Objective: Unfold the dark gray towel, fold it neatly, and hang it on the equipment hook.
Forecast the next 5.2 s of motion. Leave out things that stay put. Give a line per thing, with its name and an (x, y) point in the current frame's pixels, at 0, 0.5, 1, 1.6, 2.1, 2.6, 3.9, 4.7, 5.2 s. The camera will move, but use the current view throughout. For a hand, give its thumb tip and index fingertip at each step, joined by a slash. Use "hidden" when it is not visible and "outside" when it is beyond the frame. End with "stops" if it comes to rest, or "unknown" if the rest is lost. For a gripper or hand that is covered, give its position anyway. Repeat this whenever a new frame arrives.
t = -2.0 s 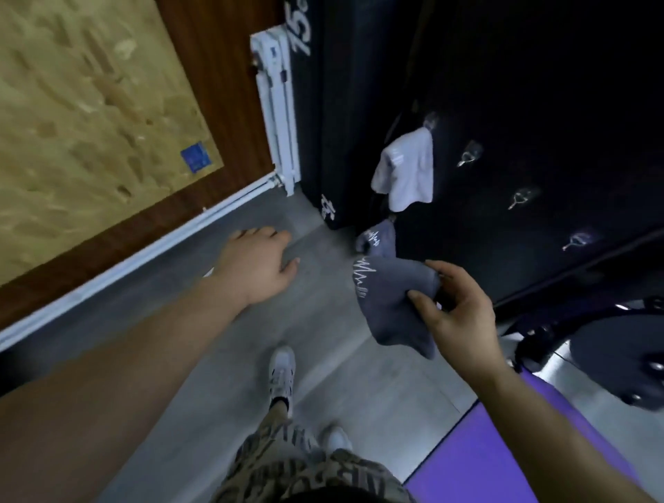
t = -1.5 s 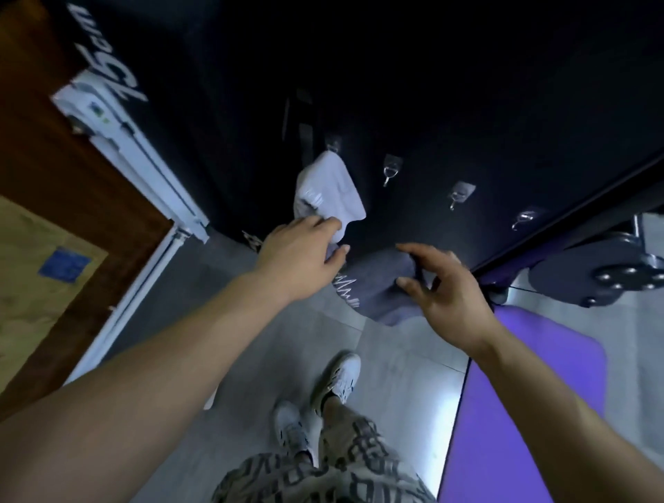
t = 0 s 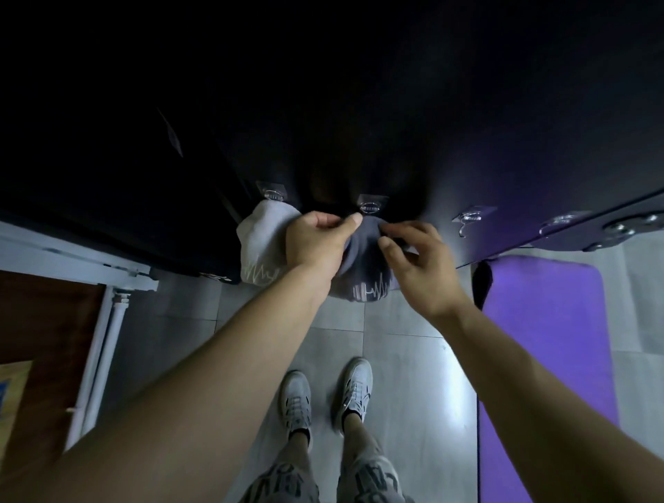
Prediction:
dark gray towel: (363, 257) (365, 255) (365, 253) (366, 256) (350, 234) (350, 234) hidden hidden hidden
left hand: (357, 213)/(345, 223) (358, 213)/(344, 218) (349, 232)/(357, 222) (373, 239)/(358, 229) (452, 296)/(449, 270) outside/(661, 491) outside outside outside
right hand: (384, 240)/(381, 228) (373, 251)/(381, 220) (377, 248)/(376, 217) (402, 260)/(395, 227) (444, 377)/(452, 345) outside outside outside outside

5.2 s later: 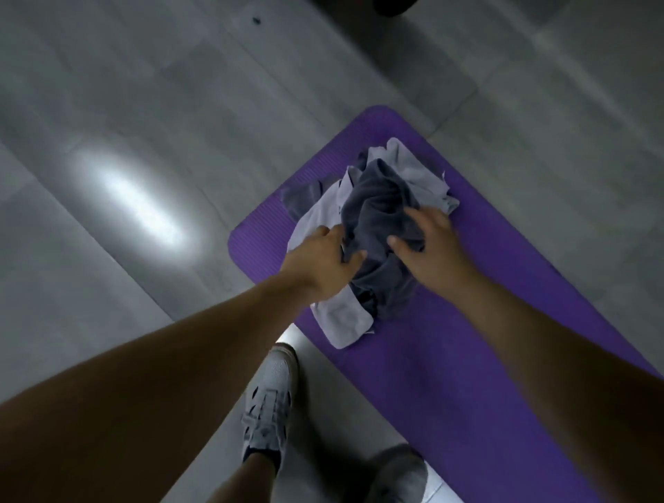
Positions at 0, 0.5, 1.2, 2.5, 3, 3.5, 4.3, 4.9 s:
dark gray towel: (380, 233) (381, 252) (512, 331) outside (555, 487) outside (562, 486) (571, 494)
left hand: (366, 250)/(346, 232) (363, 239)/(352, 254) (607, 340)/(552, 330) outside (565, 460)/(554, 454) (648, 499)/(636, 486) (593, 479)/(578, 466) (620, 490)/(620, 497)
right hand: (388, 238)/(402, 211) (385, 215)/(387, 230) (659, 370)/outside outside (613, 472)/(606, 459) outside outside/(620, 481) outside/(615, 494)

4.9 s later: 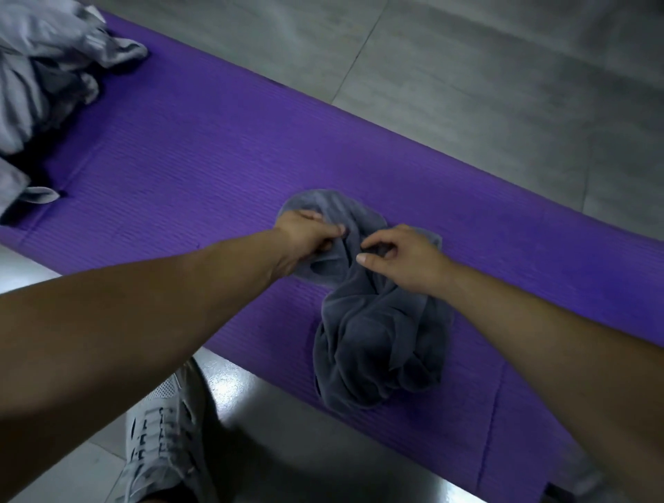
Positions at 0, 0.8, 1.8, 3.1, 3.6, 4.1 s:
dark gray towel: (376, 306) (382, 263) (387, 252) (273, 205) (254, 223) (246, 232)
left hand: (346, 230)/(330, 227) (378, 182)/(354, 181) (255, 272)/(261, 269) (106, 207)/(106, 208) (126, 203)/(107, 193) (244, 222)/(261, 204)
right hand: (355, 256)/(358, 247) (438, 152)/(434, 160) (518, 118)/(509, 122) (290, 67)/(297, 85) (241, 126)/(269, 121) (246, 217)/(253, 219)

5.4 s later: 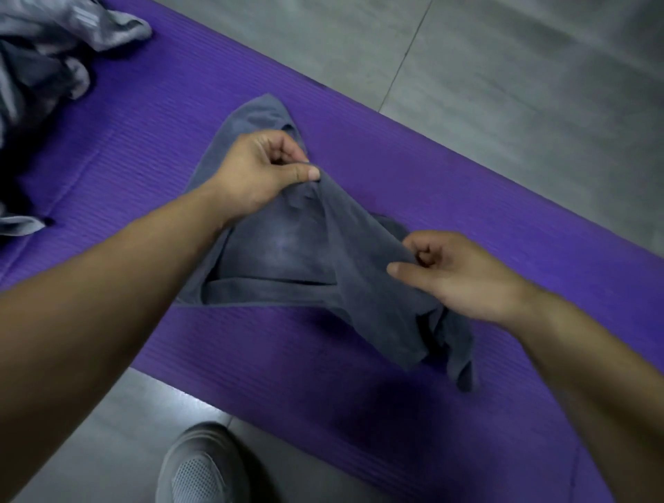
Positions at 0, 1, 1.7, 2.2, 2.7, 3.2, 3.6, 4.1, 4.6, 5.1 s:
dark gray towel: (332, 259) (434, 291) (501, 364) (569, 368) (652, 403) (649, 400) (566, 355) (536, 329) (555, 351) (576, 371)
left hand: (320, 176)/(304, 168) (463, 239)/(453, 232) (620, 337)/(640, 339) (604, 315)/(611, 318) outside outside (651, 294)/(641, 288) (572, 410)/(574, 366) (606, 418)/(580, 368) (620, 420)/(597, 367)
right hand: (382, 266)/(400, 278) (565, 329)/(583, 340) outside outside outside outside outside (636, 432)/(633, 462) outside outside

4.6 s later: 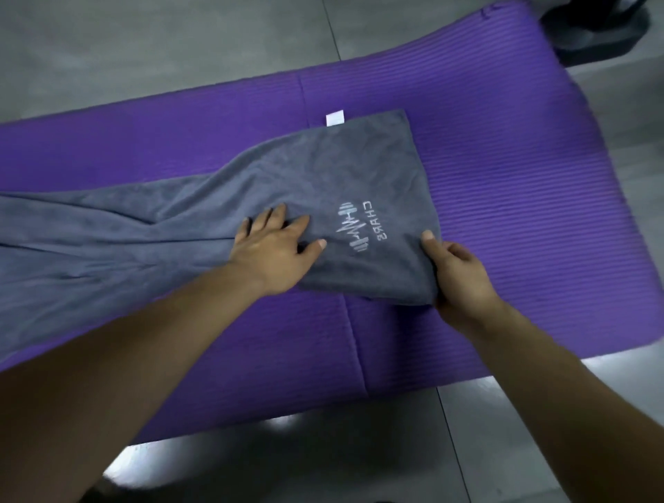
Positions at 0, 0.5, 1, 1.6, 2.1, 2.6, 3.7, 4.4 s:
dark gray towel: (228, 218) (244, 222) (280, 247) (252, 234) (255, 219) (233, 224) (135, 236) (100, 246)
left hand: (322, 238)/(305, 210) (337, 231)/(318, 199) (292, 188)/(286, 176) (255, 160)/(247, 162) (259, 109)/(245, 96) (194, 115)/(175, 123) (18, 154)/(10, 153) outside
right hand: (421, 231)/(421, 247) (449, 253)/(442, 262) (425, 208)/(429, 211) (391, 123)/(403, 129) (400, 88)/(414, 89) (334, 142)/(344, 111) (126, 172)/(163, 147) (35, 156)/(49, 149)

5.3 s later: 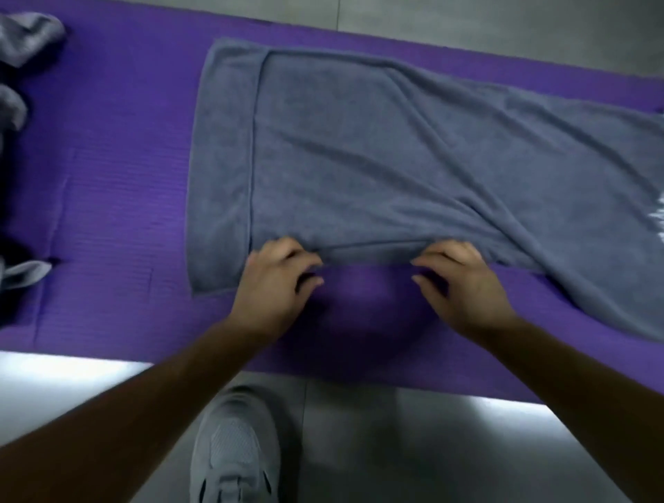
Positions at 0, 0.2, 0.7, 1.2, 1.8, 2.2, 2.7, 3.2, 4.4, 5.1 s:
dark gray towel: (446, 171) (460, 173) (467, 186) (480, 202) (514, 209) (529, 210) (533, 227) (558, 223) (601, 211) (544, 203)
left hand: (318, 279)/(313, 268) (314, 267)/(303, 253) (305, 283)/(302, 279) (332, 312)/(329, 298) (508, 310)/(496, 289) (502, 294)/(494, 276) (521, 333)/(494, 303) (543, 305)/(506, 313) (640, 267)/(607, 219) (633, 224)/(599, 178)
right hand: (418, 273)/(417, 264) (413, 264)/(413, 247) (414, 250)/(415, 251) (507, 307)/(505, 299) (576, 304)/(576, 286) (575, 294)/(574, 275) (601, 325)/(583, 313) (642, 323)/(622, 321) outside outside

